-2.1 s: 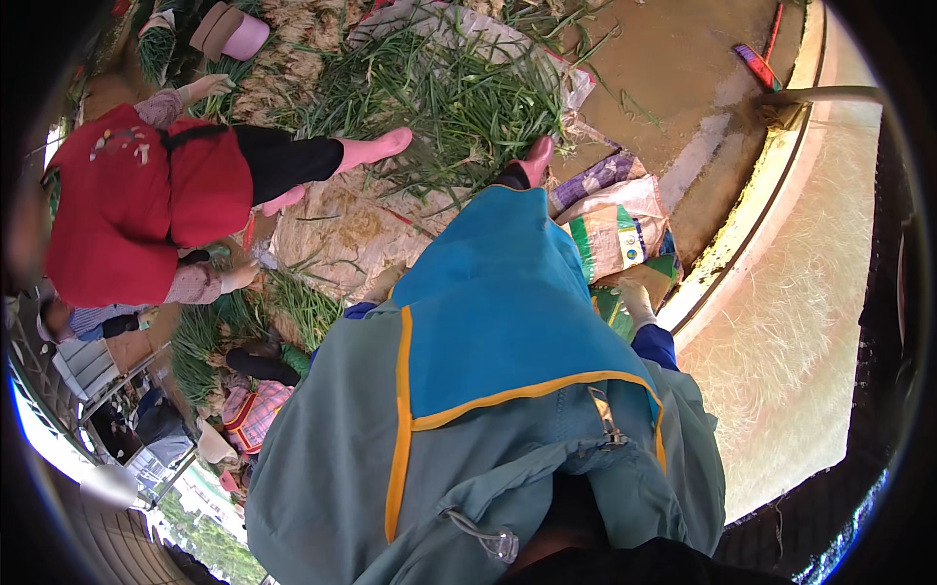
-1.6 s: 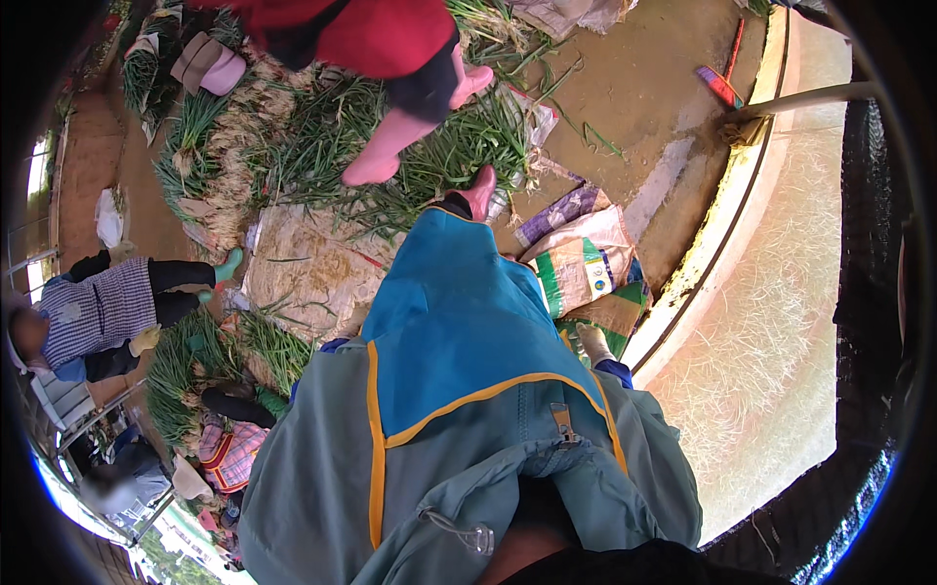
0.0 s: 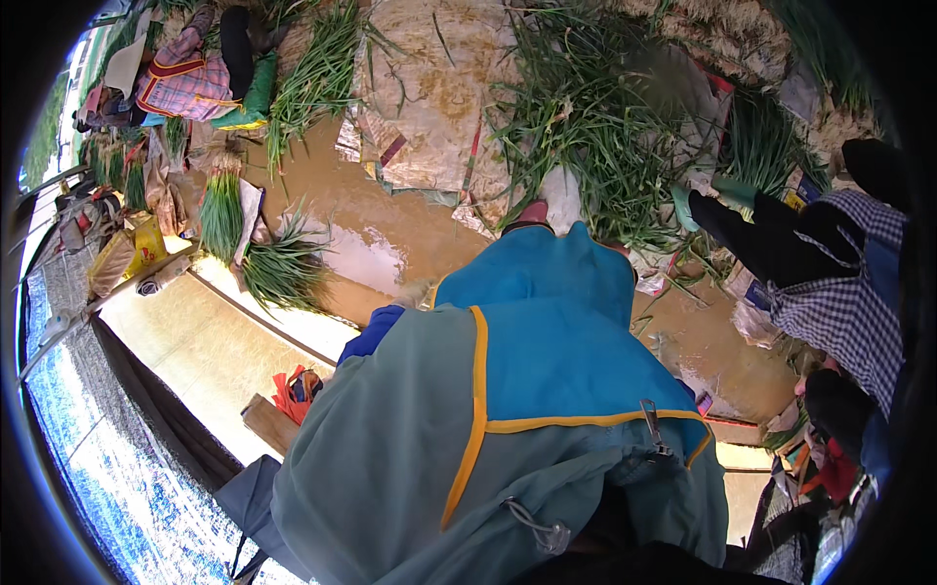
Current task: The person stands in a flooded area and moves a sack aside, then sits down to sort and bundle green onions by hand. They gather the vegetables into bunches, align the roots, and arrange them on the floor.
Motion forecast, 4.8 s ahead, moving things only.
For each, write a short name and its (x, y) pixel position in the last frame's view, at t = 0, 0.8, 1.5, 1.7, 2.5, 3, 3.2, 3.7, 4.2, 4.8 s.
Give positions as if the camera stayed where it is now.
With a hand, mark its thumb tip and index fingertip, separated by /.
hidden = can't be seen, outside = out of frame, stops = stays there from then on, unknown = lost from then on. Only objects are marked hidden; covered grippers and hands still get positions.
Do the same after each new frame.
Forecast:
green-striped sack with yellow lining: (531, 406) (531, 406) (531, 406) (531, 406) (503, 388) (547, 373) (550, 379) (552, 361) hidden hidden
indigo sack with yellow stripes: hidden hidden (429, 357) (429, 357) (457, 370) (481, 410) (483, 414) (488, 408) (515, 416) (549, 460)
blue and white sack with red mark: hidden hidden hidden hidden (477, 316) (479, 326) (482, 329) (515, 361) (549, 365) (603, 396)
plain beige sack: (563, 345) (563, 345) (563, 345) (563, 345) (563, 345) (563, 345) (563, 345) (563, 345) (563, 345) (515, 320)
left hand: (433, 277)/(436, 282) (484, 274)/(492, 273) (562, 369)/(564, 368) (519, 369)/(520, 374) (507, 404)/(511, 408) (547, 408)/(547, 409) (550, 414)/(550, 416) (554, 376)/(557, 377) (584, 400)/(587, 397) (623, 439)/(623, 442)
right hand: (623, 273)/(618, 284) (700, 274)/(702, 287) (512, 202)/(513, 194) (488, 294)/(476, 280) (510, 343)/(495, 339) (475, 322)/(460, 305) (457, 319)/(432, 317) (553, 364)/(555, 362) (557, 382)/(563, 383) (465, 312)/(461, 311)

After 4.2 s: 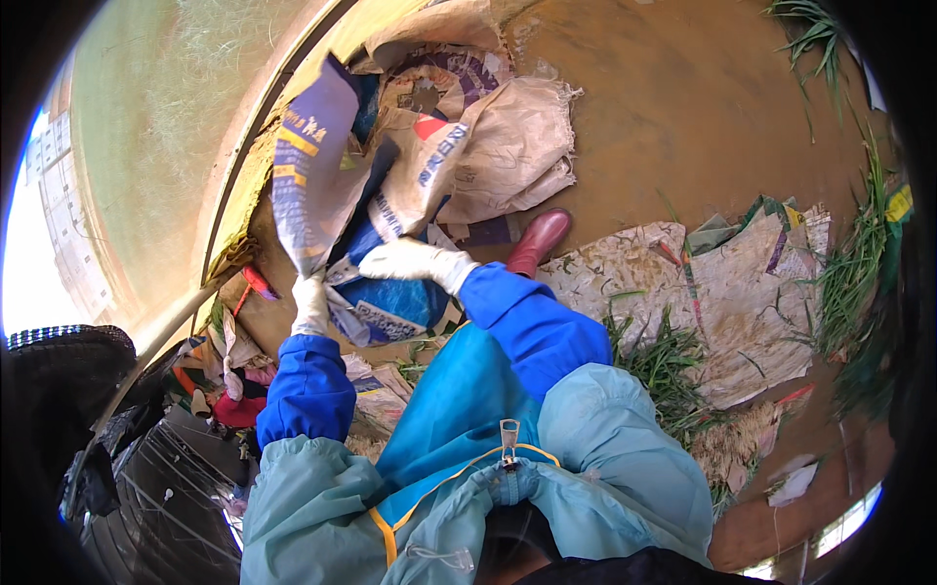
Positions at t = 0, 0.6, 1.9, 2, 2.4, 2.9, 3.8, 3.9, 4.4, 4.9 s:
green-striped sack with yellow lining: hidden hidden (306, 182) (310, 184) (276, 189) (216, 201) hidden hidden outside outside
indigo sack with yellow stripes: (315, 168) (214, 231) (264, 203) (281, 203) (245, 220) (299, 131) (853, 153) (836, 113) (770, 3) (770, 3)
blue and white sack with red mark: (398, 227) (319, 278) (450, 298) (460, 300) (392, 371) (337, 362) (622, 22) (614, 9) (595, 40) (595, 40)
plain beige sack: (512, 146) (480, 156) (384, 220) (388, 221) (361, 262) (330, 268) (613, 102) (640, 92) (733, 62) (733, 62)
sack with blue-purple swirl and cartoon pig: (436, 76) (436, 76) (436, 76) (436, 76) (418, 109) (640, 147) (775, 419) (788, 417) (778, 427) (752, 395)
left hand: (320, 267)/(323, 266) (255, 321)/(248, 314) (343, 270)/(338, 267) (352, 274)/(342, 271) (295, 343)/(285, 336) (268, 274)/(250, 229) unknown
right hand: (372, 278)/(364, 270) (582, 157)/(584, 143) (335, 268)/(330, 254) (359, 221)/(339, 208) (488, 19)/(484, 20) (819, 263)/(804, 295) (774, 555)/(771, 545) (762, 561)/(768, 551) outside/(793, 582) (778, 560)/(781, 547)

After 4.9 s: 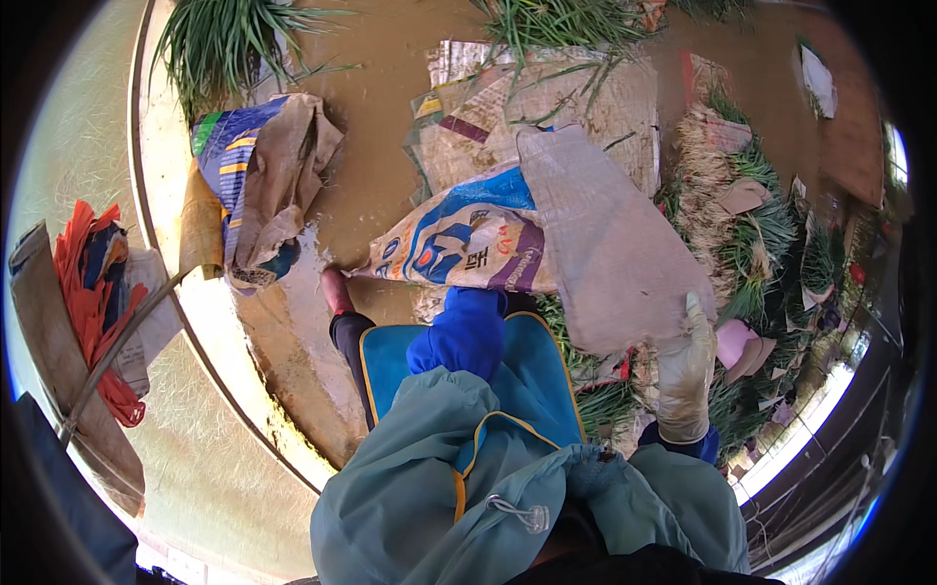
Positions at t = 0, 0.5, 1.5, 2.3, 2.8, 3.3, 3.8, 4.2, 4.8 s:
sack with blue-purple swirl and cartoon pig: (527, 234) (597, 127) (547, 142) (625, 83) stops
left hand: (470, 241)/(484, 236) (477, 102)/(469, 94) (494, 219)/(481, 204) (635, 176)/(624, 168) (706, 225)/(696, 219) (691, 250)/(681, 240) (717, 245)/(708, 238) (742, 245)/(736, 239) (766, 241)/(762, 234)
right hand: (718, 296)/(709, 275) (746, 119)/(753, 125) (633, 186)/(634, 181) (593, 303)/(585, 299) (547, 333)/(540, 330) (536, 368)/(537, 361) (574, 356)/(573, 349) (601, 331)/(600, 325) (614, 364)/(610, 360)

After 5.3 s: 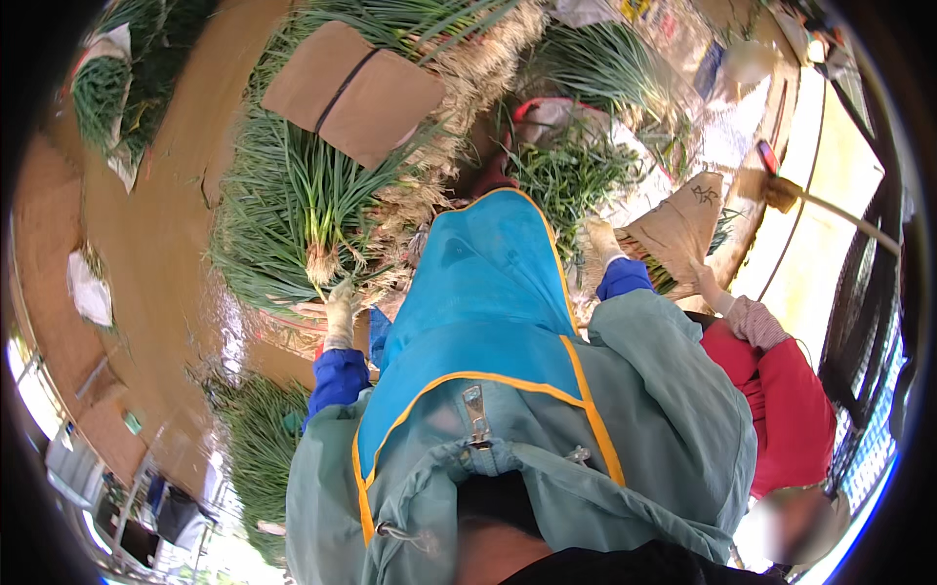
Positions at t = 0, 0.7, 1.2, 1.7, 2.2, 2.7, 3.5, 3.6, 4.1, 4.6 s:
pink stool with brown cushion: (353, 94) (353, 94) (353, 94) (353, 94) (353, 94) (353, 94) (533, 182) (529, 199) (514, 229) (509, 244)
left hand: (348, 287)/(348, 280) (353, 247)/(357, 241) (367, 212)/(369, 207) (342, 247)/(345, 240) (347, 240)/(348, 235) (266, 121)/(243, 119) (489, 238)/(477, 235) (501, 247)/(492, 245) (521, 259)/(512, 263) (514, 252)/(499, 258)
right hand: (582, 220)/(574, 220) (582, 286)/(581, 277) (574, 310)/(573, 303) (602, 237)/(595, 237) (573, 289)/(566, 283) (477, 126)/(482, 111) (604, 151)/(600, 135) (574, 155)/(572, 142) (539, 182)/(531, 179) (561, 235)/(546, 221)

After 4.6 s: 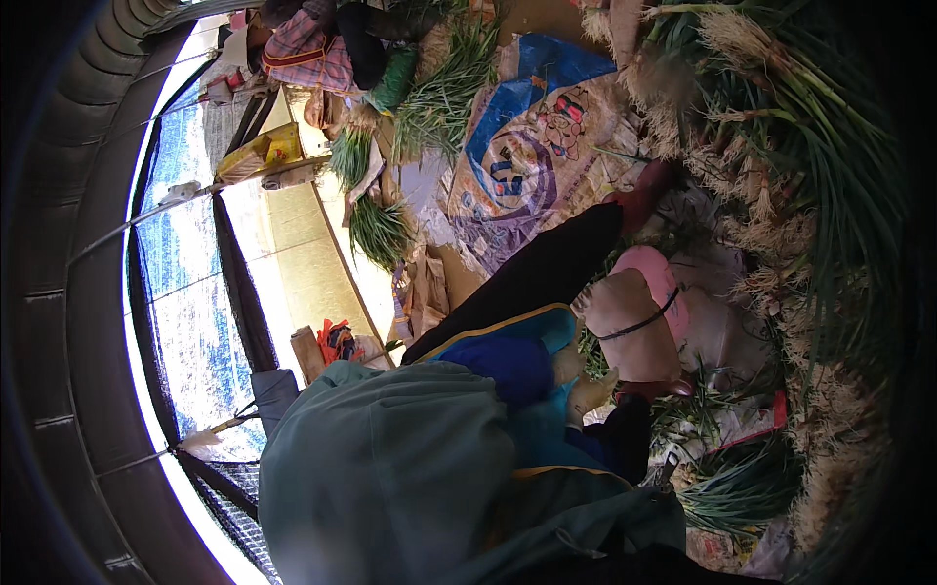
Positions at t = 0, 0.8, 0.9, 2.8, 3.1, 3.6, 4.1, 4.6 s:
large bunch of green onions: (813, 102) (813, 102) (813, 102) (881, 185) hidden (577, 26) (508, 194) (506, 192)
small bunch of green onions: hidden hidden hidden hidden hidden hidden (692, 18) (722, 7)
left hand: (627, 320)/(628, 291) (690, 181)/(680, 129) (697, 165)/(690, 109) (817, 240)/(814, 228) (839, 236)/(848, 220) (577, 128)/(582, 121) (543, 222)/(532, 213) (509, 150)/(504, 139)
right hand: (617, 374)/(641, 364) (660, 293)/(668, 289) (660, 292)/(668, 289) (842, 215)/(835, 210) (848, 214)/(846, 215) (589, 86)/(591, 56) (755, 230)/(783, 226) (663, 2)/outside

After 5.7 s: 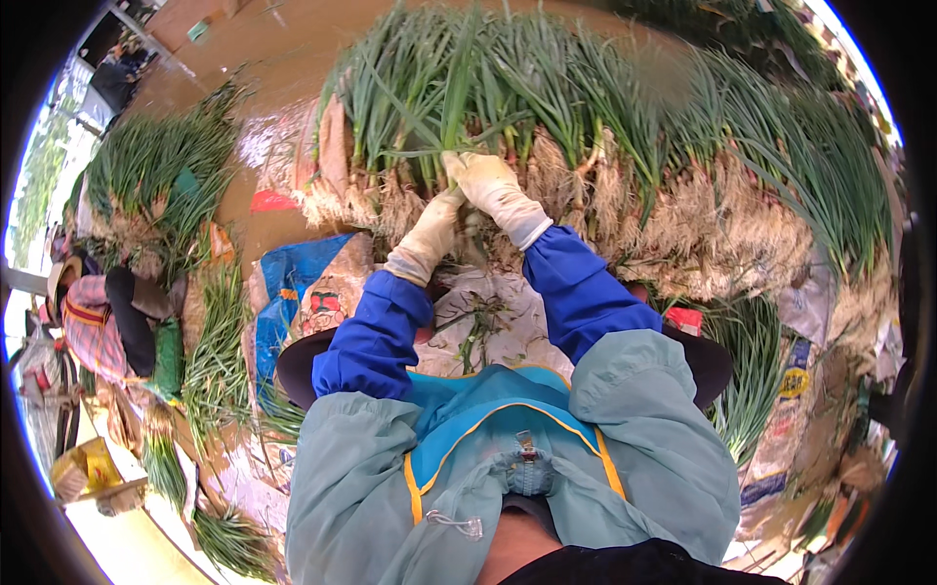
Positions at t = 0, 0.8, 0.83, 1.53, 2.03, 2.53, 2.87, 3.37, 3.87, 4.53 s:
small bunch of green onions: (455, 132) (506, 170) (510, 175) (435, 164) (472, 161) (514, 188) (527, 189) (518, 187) (453, 179) (520, 185)
left hand: (462, 180)/(479, 183) (545, 216)/(542, 220) (552, 218)/(546, 222) (473, 191)/(474, 203) (500, 183)/(510, 179) (545, 207)/(547, 209) (560, 205)/(566, 208) (549, 214)/(555, 219) (490, 203)/(506, 207) (551, 207)/(559, 204)
right hand: (455, 151)/(468, 159) (560, 168)/(562, 173) (550, 174)/(555, 178) (522, 201)/(508, 213) (663, 145)/(671, 147) (551, 213)/(559, 192) (550, 236)/(569, 210) (544, 321)/(558, 287) (542, 312)/(548, 305) (547, 222)/(552, 218)

